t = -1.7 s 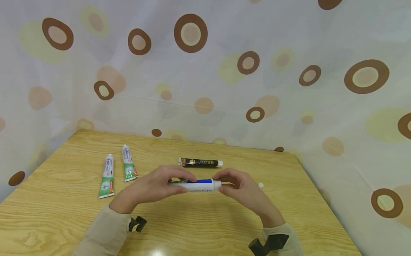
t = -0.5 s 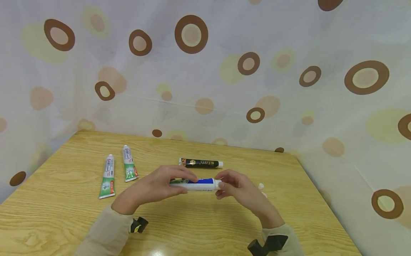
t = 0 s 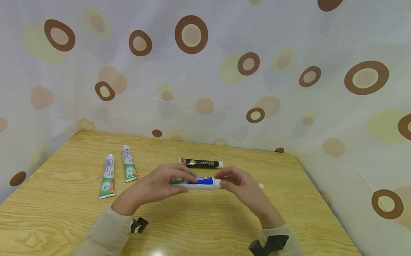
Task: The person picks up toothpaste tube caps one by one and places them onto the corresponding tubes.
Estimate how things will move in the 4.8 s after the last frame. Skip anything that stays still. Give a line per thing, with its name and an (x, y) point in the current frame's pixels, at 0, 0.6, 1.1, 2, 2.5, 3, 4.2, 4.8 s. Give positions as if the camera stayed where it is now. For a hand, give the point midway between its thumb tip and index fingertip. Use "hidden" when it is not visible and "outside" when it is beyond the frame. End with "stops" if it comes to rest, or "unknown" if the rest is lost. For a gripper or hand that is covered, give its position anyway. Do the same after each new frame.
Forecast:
blue and green toothpaste tube: (191, 183) (192, 183) (192, 182) (199, 183) (201, 184) (200, 183) (196, 182) (195, 183)
white toothpaste cap: (218, 183) (219, 183) (218, 181) (227, 179) (226, 181) (224, 183) (219, 182) (220, 183)
right hand: (221, 177) (222, 177) (221, 177) (230, 174) (230, 175) (229, 178) (225, 176) (228, 173)

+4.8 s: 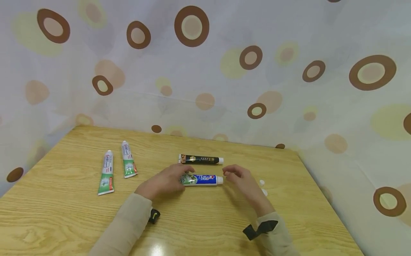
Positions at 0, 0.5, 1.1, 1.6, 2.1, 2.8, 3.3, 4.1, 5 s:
green and white toothpaste tube: (107, 174) (107, 174) (107, 174) (107, 174) (110, 175) (109, 170) (106, 162) (116, 147) (142, 143)
small white toothpaste cap: (262, 182) (262, 182) (262, 182) (262, 182) (261, 182) (261, 183) (260, 183) (258, 182) (260, 173)
left hand: (194, 177) (182, 163) (149, 151) (126, 158) (122, 164) (121, 161) (120, 156) (129, 141) (151, 141)
right hand: (229, 170) (245, 165) (261, 163) (264, 167) (259, 176) (261, 179) (260, 179) (261, 178) (261, 167)

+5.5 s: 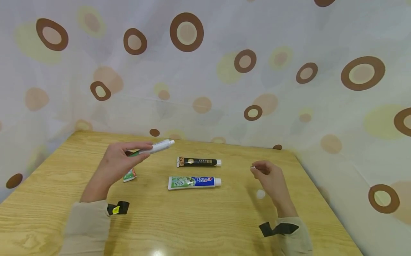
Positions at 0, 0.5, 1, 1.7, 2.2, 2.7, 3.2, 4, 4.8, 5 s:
green and white toothpaste tube: (150, 150) (159, 154) (166, 158) (176, 163) (185, 169) (188, 172) stops
small white toothpaste cap: (253, 169) (252, 167) (242, 167) (230, 167) (219, 171) (214, 173) (215, 174) stops
left hand: (158, 150) (166, 155) (172, 159) (182, 164) (191, 169) (193, 172) stops
right hand: (254, 165) (251, 164) (244, 163) (233, 165) (224, 169) (220, 171) stops

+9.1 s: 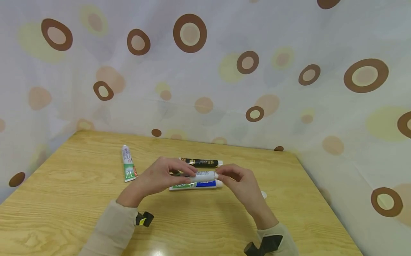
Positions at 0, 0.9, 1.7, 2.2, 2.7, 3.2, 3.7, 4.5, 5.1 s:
green and white toothpaste tube: (192, 177) (193, 180) (195, 188) (194, 196) (193, 202) stops
small white toothpaste cap: (217, 176) (218, 180) (220, 189) (220, 196) (219, 202) stops
left hand: (199, 177) (200, 181) (203, 188) (204, 196) (202, 199) (204, 197) (186, 171) (147, 169) (141, 171)
right hand: (221, 172) (222, 176) (223, 184) (222, 190) (221, 192) (230, 185) (250, 177) (259, 193) (257, 189)

